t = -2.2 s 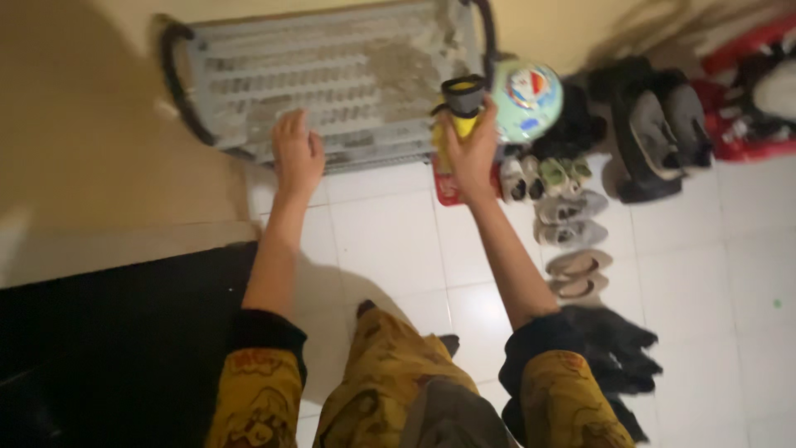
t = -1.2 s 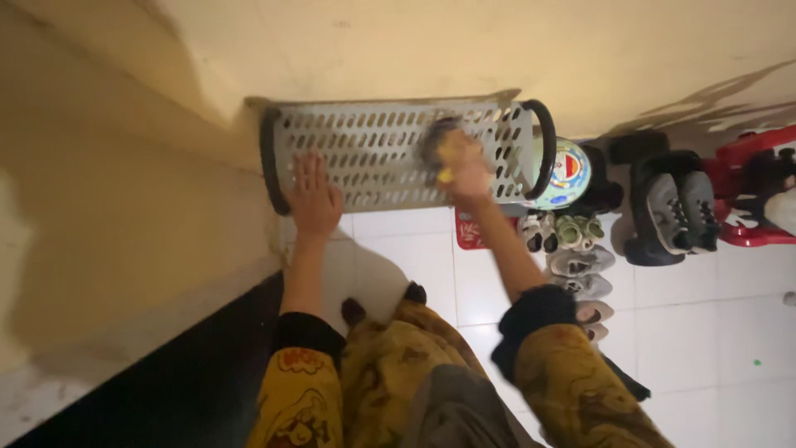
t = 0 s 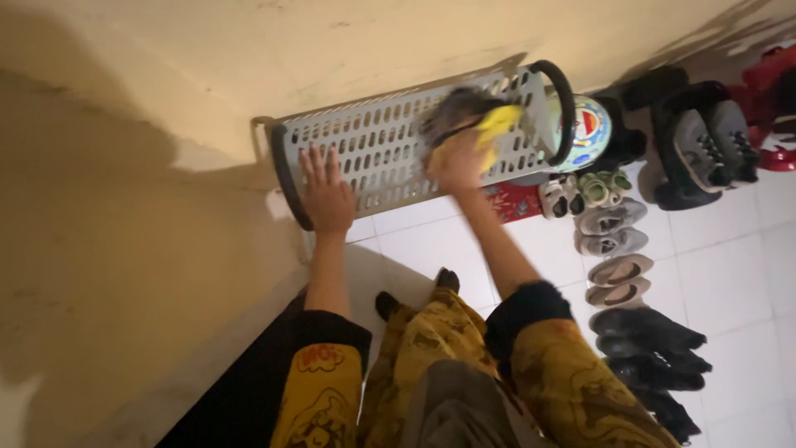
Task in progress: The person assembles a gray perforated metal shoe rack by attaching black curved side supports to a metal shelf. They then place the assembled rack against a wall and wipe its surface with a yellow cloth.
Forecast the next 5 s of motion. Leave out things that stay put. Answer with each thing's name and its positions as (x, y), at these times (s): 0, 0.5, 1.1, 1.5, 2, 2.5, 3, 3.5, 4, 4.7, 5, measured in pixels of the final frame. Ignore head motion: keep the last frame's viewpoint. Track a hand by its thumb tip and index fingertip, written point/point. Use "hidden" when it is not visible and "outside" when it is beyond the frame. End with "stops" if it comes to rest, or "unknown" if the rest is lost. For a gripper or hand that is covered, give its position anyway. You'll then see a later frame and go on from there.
yellow and dark gray cloth: (470, 127) (526, 136) (414, 149) (354, 120) (350, 125) (368, 158) (349, 179) (337, 156) (530, 73) (559, 136) (559, 131)
left hand: (341, 182)/(330, 148) (344, 179)/(336, 148) (346, 175)/(332, 148) (341, 182)/(327, 156) (281, 147)/(266, 122) (282, 154)/(275, 130) stops
right hand: (432, 158)/(457, 134) (498, 160)/(513, 134) (403, 196)/(400, 170) (333, 157)/(322, 125) (321, 158)/(315, 127) (366, 211)/(353, 180) (363, 230)/(341, 202) (331, 209)/(321, 186) (508, 86)/(521, 80) (550, 139)/(578, 119) (548, 129)/(578, 115)

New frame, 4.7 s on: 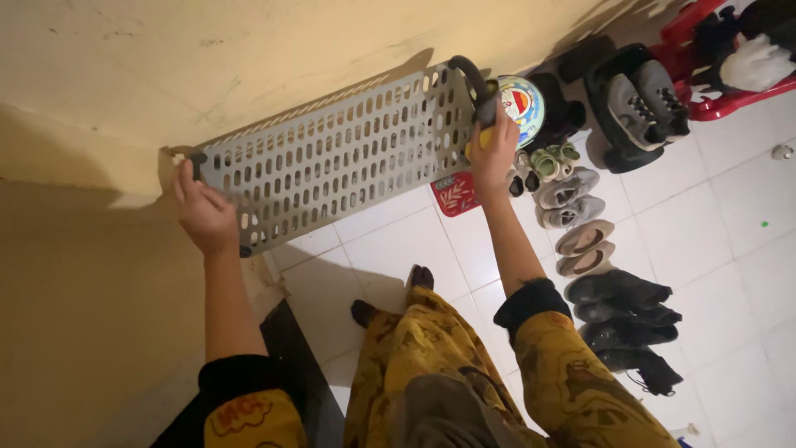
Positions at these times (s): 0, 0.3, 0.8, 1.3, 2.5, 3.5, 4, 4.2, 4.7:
yellow and dark gray cloth: (485, 119) (486, 114) (476, 57) (265, 131) (200, 157) (314, 127) (401, 81) (437, 75) (299, 191)
left hand: (198, 184)/(185, 159) (205, 184)/(189, 158) (205, 179)/(191, 158) (187, 184)/(183, 160) (186, 186)/(202, 181) (198, 182)/(180, 166) stops
right hand: (478, 124)/(500, 100) (475, 114)/(500, 95) (430, 65)/(439, 52) (239, 147)/(246, 135) (193, 174)/(187, 169) (275, 155)/(286, 134) (363, 102)/(366, 82) (402, 87)/(416, 61) (304, 233)/(287, 215)

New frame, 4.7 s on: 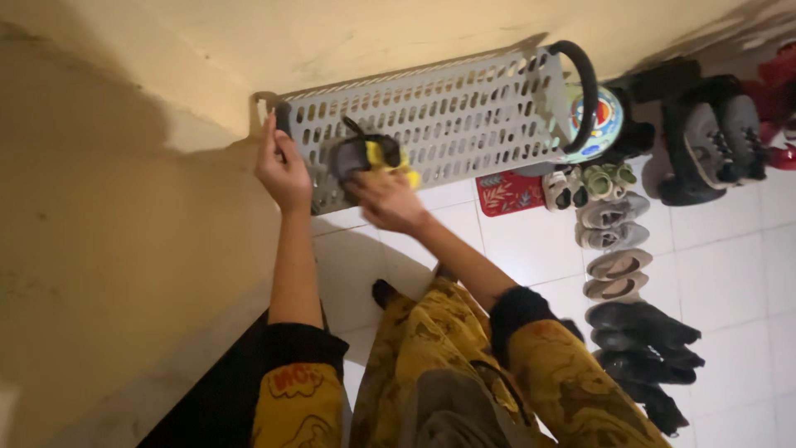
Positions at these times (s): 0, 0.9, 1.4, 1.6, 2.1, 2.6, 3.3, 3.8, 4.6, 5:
yellow and dark gray cloth: (371, 162) (365, 153) (548, 129) (552, 111) (551, 124) (357, 148) (330, 141) (366, 97) (519, 79) (366, 156)
right hand: (367, 205)/(354, 184) (358, 194)/(346, 177) (515, 148)/(524, 132) (511, 112)/(543, 90) (503, 128)/(532, 108) (358, 187)/(347, 170) (314, 183)/(302, 163) (339, 131)/(337, 95) (469, 90)/(481, 63) (362, 206)/(346, 191)

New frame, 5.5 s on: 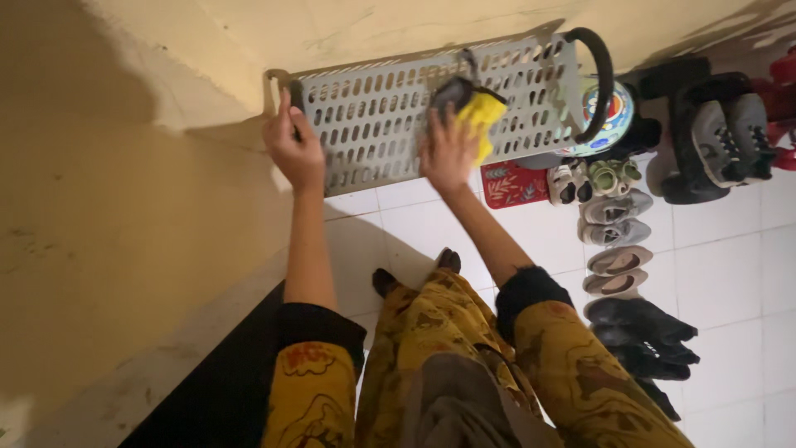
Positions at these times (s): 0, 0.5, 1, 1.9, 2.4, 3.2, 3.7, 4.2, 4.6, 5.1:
yellow and dark gray cloth: (466, 115) (349, 156) (337, 112) (375, 100) (536, 75) (554, 97) (488, 133) (352, 154) (520, 125) (428, 140)
right hand: (426, 144)/(432, 111) (353, 202)/(329, 178) (316, 151)/(303, 121) (356, 113)/(353, 76) (514, 71)/(537, 39) (532, 94)/(561, 69) (468, 177)/(468, 144) (334, 199)/(319, 167) (491, 169)/(497, 130) (401, 185)/(400, 147)

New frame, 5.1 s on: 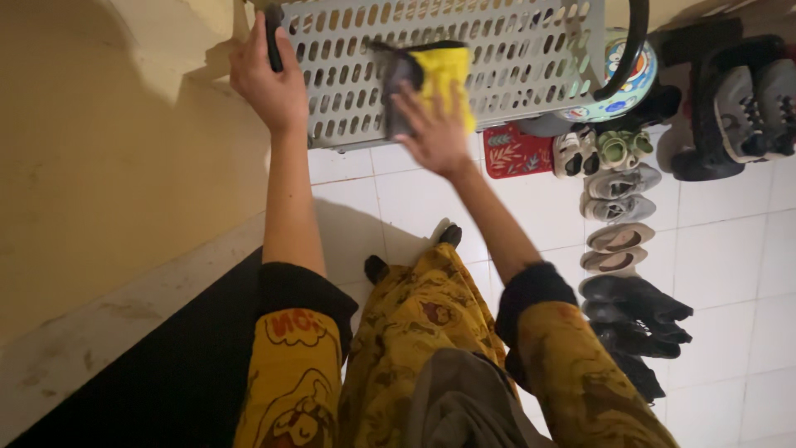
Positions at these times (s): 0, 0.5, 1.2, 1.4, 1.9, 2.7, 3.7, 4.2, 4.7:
yellow and dark gray cloth: (429, 87) (368, 102) (519, 95) (480, 104) (554, 61) (342, 55) (354, 82) (364, 68) (310, 54)
left hand: (283, 32)/(264, 16) (282, 33)/(263, 17) (281, 33)/(262, 16) (280, 34)/(261, 17) (281, 34)/(263, 15) (254, 41)/(262, 19) (285, 33)/(265, 12) (261, 43)/(270, 17) (254, 51)/(253, 25)
right hand: (396, 139)/(398, 94) (357, 149)/(340, 119) (479, 133)/(495, 92) (459, 143)/(465, 105) (511, 45)/(548, 12) (301, 80)/(295, 38) (328, 119)/(313, 88) (351, 93)/(330, 65) (287, 23)/(282, 12)

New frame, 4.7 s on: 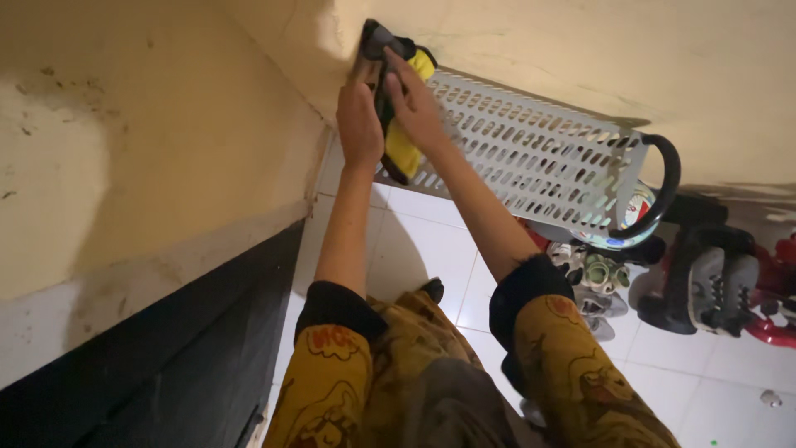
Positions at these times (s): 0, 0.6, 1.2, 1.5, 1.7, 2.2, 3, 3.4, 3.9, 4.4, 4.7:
yellow and dark gray cloth: (400, 105) (396, 97) (399, 103) (397, 111) (397, 115) (399, 120) (570, 135) (431, 119) (497, 139) (453, 201) (444, 187)
left hand: (363, 87)/(368, 66) (364, 91)/(359, 64) (359, 99)/(352, 67) (357, 113)/(352, 78) (376, 83)/(374, 75) (392, 101)/(375, 96) (387, 99)/(378, 77) (385, 96)/(374, 77) (389, 93)/(378, 73) (402, 190)/(400, 194) (411, 173)/(400, 165)
right hand: (395, 75)/(393, 64) (389, 73)/(386, 57) (372, 79)/(372, 57) (369, 118)/(394, 70) (367, 119)/(390, 67) (354, 159)/(365, 122) (532, 150)/(564, 127) (408, 161)/(420, 135) (465, 176)/(479, 156) (438, 181)/(436, 163) (429, 160)/(432, 139)

